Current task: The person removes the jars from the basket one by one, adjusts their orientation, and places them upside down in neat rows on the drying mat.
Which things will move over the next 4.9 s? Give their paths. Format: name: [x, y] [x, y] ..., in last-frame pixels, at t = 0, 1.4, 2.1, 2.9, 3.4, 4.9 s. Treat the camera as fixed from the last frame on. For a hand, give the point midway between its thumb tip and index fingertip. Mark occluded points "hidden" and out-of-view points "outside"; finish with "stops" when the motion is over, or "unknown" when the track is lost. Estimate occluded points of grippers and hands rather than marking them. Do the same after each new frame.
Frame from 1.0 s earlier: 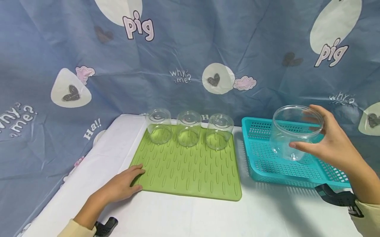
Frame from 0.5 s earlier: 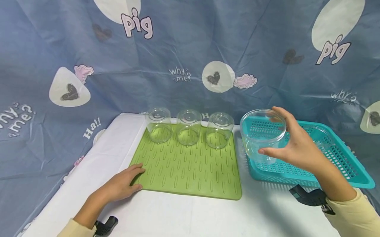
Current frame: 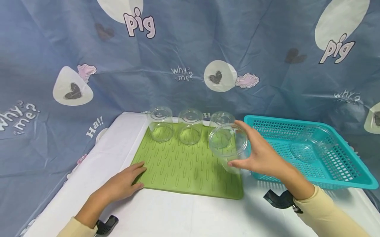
clear plastic jar: [229, 147] [202, 165] [195, 168] [193, 170] [193, 174] [205, 166]
left hand: [141, 177] [178, 159] [195, 163] [187, 167] [174, 171] [139, 169]
right hand: [227, 142] [198, 166] [190, 168] [193, 171] [197, 175] [217, 167]

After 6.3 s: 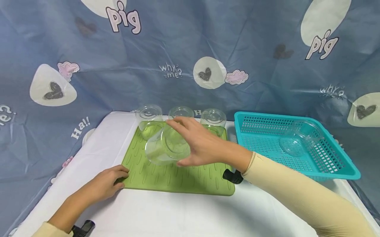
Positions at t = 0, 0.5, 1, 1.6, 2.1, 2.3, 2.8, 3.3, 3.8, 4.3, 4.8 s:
clear plastic jar: [167, 145] [156, 144] [146, 149] [140, 150] stops
right hand: [167, 143] [150, 142] [141, 142] [132, 142] [134, 141] [134, 141] [134, 140] [149, 142] [209, 135] [246, 127] [277, 116]

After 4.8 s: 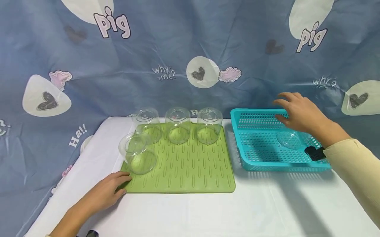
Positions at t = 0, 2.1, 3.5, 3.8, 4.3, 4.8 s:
clear plastic jar: [293, 136] [296, 134] [285, 106] [272, 107] [242, 107] [214, 117]
right hand: [271, 111] [302, 125] [288, 94] [276, 96] [249, 99] [223, 115]

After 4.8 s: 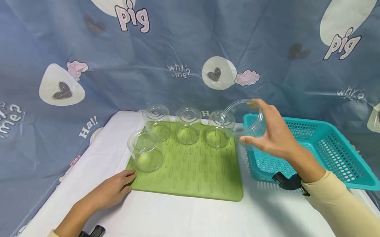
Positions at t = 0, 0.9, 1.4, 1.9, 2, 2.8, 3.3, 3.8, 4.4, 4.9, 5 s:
clear plastic jar: [243, 123] [206, 156] [211, 154] [204, 156] [199, 158] [195, 163] [198, 168] [199, 177] [207, 178] [232, 157] [234, 153]
left hand: [131, 181] [131, 182] [128, 166] [187, 156] [191, 156] [191, 161] [187, 165] [177, 173] [174, 176] [149, 192] [142, 191]
right hand: [239, 120] [201, 156] [206, 156] [198, 159] [195, 160] [189, 164] [200, 171] [207, 181] [219, 179] [236, 159] [237, 156]

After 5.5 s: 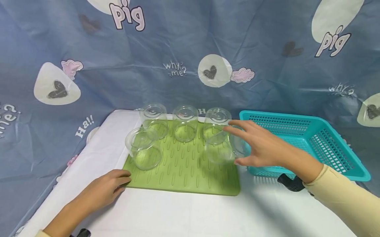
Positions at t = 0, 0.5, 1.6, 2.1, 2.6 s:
clear plastic jar: [228, 146] [219, 151] [216, 156] stops
right hand: [225, 145] [215, 146] [206, 150] [206, 151] unknown

